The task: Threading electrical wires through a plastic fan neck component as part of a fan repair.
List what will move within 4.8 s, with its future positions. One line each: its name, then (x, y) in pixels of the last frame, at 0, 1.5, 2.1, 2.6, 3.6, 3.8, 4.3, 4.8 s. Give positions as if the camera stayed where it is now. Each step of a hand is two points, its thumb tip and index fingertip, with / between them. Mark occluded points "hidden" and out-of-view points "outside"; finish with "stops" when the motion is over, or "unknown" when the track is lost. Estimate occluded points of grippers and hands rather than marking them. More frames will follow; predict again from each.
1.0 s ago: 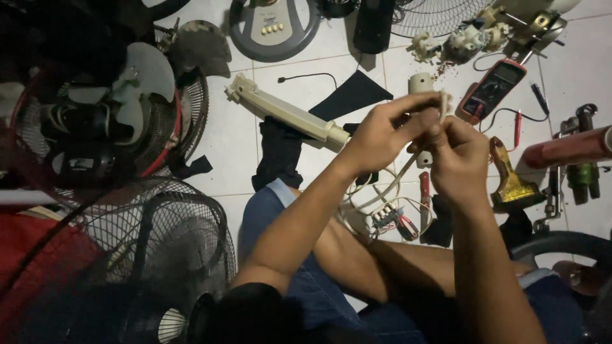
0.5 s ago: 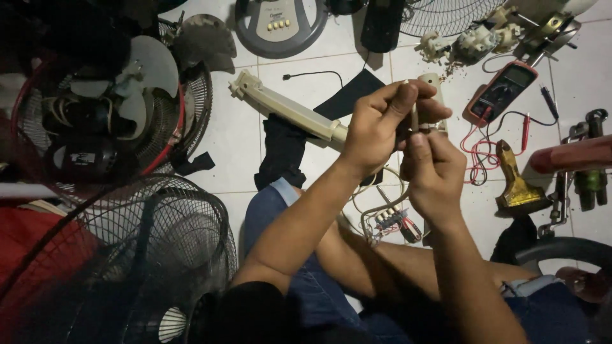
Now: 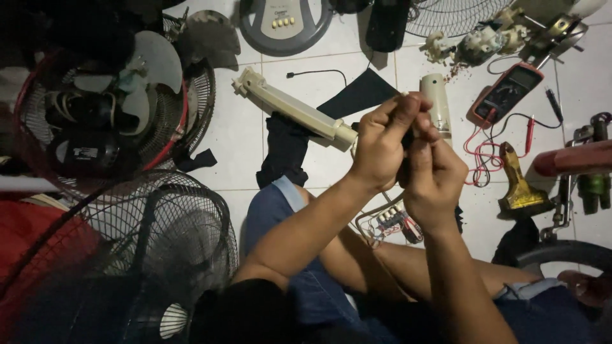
cream sleeved electrical cable: (415, 141) (416, 140) (425, 132) (423, 141) (402, 150) (373, 142) (368, 146) (372, 156)
left hand: (413, 97)/(430, 103) (407, 97)/(430, 115) (412, 109)/(435, 103) (428, 118)/(452, 125) (392, 92)/(407, 85) (336, 70)/(352, 57) (327, 72)/(349, 62) (370, 142)/(383, 140)
right hand: (424, 136)/(401, 141) (420, 140)/(403, 169) (435, 135)/(415, 153) (433, 140)/(413, 160) (412, 160)/(398, 163) (391, 191)/(380, 185) (388, 214)/(382, 204) (376, 198)/(375, 191)

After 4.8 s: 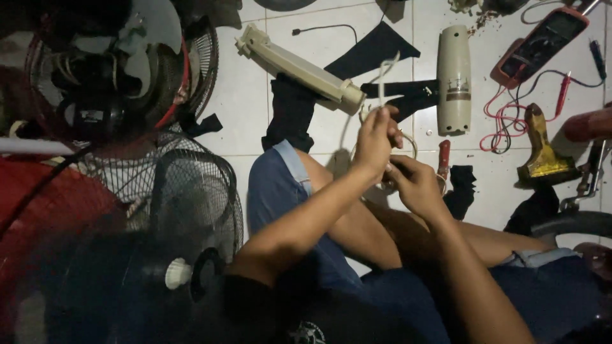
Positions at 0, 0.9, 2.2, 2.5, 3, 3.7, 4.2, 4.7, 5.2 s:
cream sleeved electrical cable: (383, 124) (380, 142) (381, 141) (383, 140) (381, 136) (399, 127) (395, 130) (394, 128) (401, 125)
left hand: (382, 108)/(396, 107) (359, 100)/(373, 105) (369, 104)/(381, 111) (371, 109)/(380, 119) (371, 102)/(381, 112) (402, 134)/(408, 135) (400, 135)/(411, 137) (393, 127)/(403, 128) (399, 128)/(411, 133)
right hand: (386, 168)/(385, 161) (392, 162)/(383, 167) (390, 161)/(383, 164) (400, 161)/(393, 165) (388, 160)/(383, 162) (403, 154)/(394, 168) stops

